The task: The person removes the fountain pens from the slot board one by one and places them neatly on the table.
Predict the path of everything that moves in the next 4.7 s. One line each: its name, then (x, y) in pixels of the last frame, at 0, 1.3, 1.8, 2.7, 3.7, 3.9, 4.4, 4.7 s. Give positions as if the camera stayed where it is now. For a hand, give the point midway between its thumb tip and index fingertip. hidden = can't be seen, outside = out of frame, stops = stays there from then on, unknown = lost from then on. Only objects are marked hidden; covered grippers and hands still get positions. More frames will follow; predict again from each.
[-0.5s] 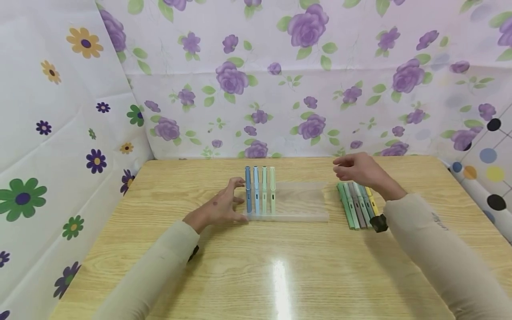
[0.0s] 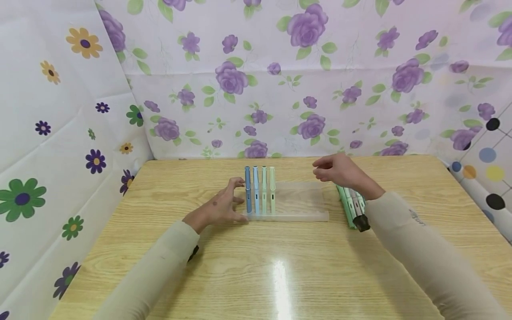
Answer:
pale cream-green fountain pen: (273, 189) (273, 189) (273, 190) (300, 189) (340, 186) (349, 185) (364, 190) (372, 192)
right hand: (309, 168) (270, 168) (269, 172) (294, 162) (329, 159) (336, 159) (351, 163) (359, 167)

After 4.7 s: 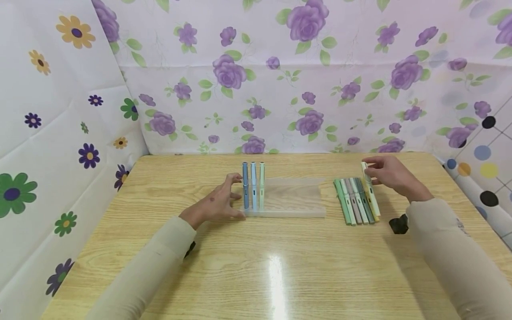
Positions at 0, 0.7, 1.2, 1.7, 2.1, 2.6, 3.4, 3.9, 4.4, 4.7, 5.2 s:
pale cream-green fountain pen: (371, 189) (378, 198) stops
right hand: (357, 164) (365, 176) (364, 178) (363, 178) (366, 168) (349, 159) (305, 156) (277, 160) (262, 165) (259, 168) (264, 158)

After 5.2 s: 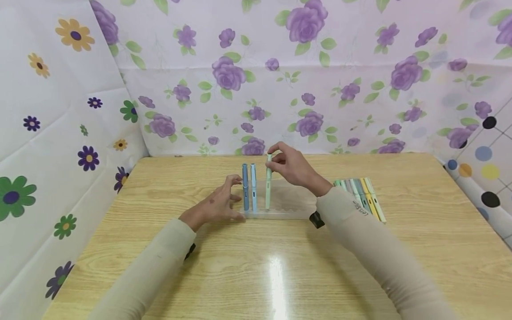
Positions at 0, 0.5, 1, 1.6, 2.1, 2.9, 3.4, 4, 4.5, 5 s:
light mint green fountain pen: (269, 182) (283, 184) (299, 182) (315, 181) (333, 180) (369, 187) (382, 191) (384, 198) stops
right hand: (264, 160) (275, 160) (291, 158) (308, 156) (324, 156) (354, 163) (367, 168) (370, 179) stops

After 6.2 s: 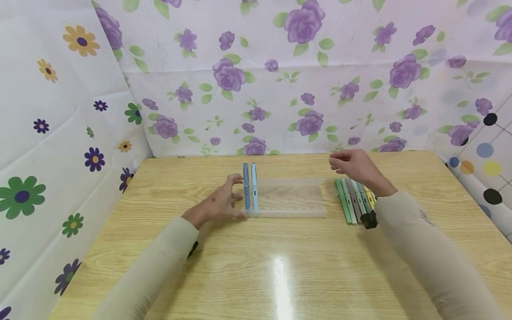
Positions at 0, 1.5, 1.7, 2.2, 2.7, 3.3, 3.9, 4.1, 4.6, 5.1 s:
light blue fountain pen: (254, 186) (254, 186) (254, 186) (256, 186) (263, 182) (293, 182) (321, 180) (333, 181) (362, 186) (379, 187)
right hand: (325, 158) (261, 166) (256, 165) (252, 169) (262, 160) (287, 157) (317, 155) (329, 155) (350, 159) (366, 159)

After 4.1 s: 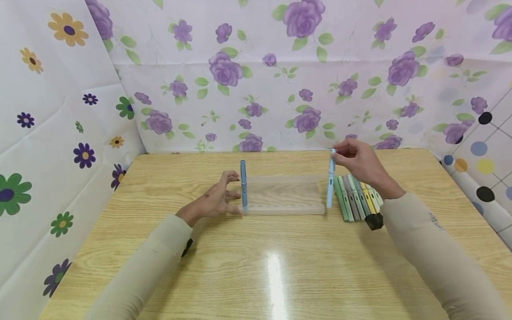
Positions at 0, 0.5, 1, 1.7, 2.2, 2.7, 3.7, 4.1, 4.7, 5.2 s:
light blue fountain pen: (331, 179) (360, 184) (377, 185) (385, 192) stops
right hand: (327, 153) (348, 157) (363, 157) (370, 167) (369, 172) (369, 173) (332, 158) (307, 155) (272, 161) (256, 165)

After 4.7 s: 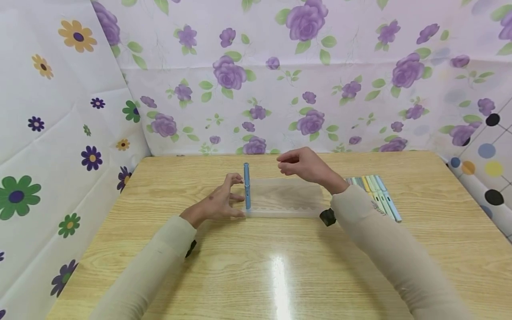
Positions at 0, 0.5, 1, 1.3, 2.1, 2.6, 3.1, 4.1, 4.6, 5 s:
dark blue fountain pen: (247, 186) (247, 186) (247, 186) (247, 186) (252, 187) (268, 183) (298, 187) (340, 186) (370, 188) (391, 189)
right hand: (275, 163) (260, 167) (249, 167) (246, 166) (252, 169) (273, 163) (296, 161) (330, 160) (358, 159) (375, 162)

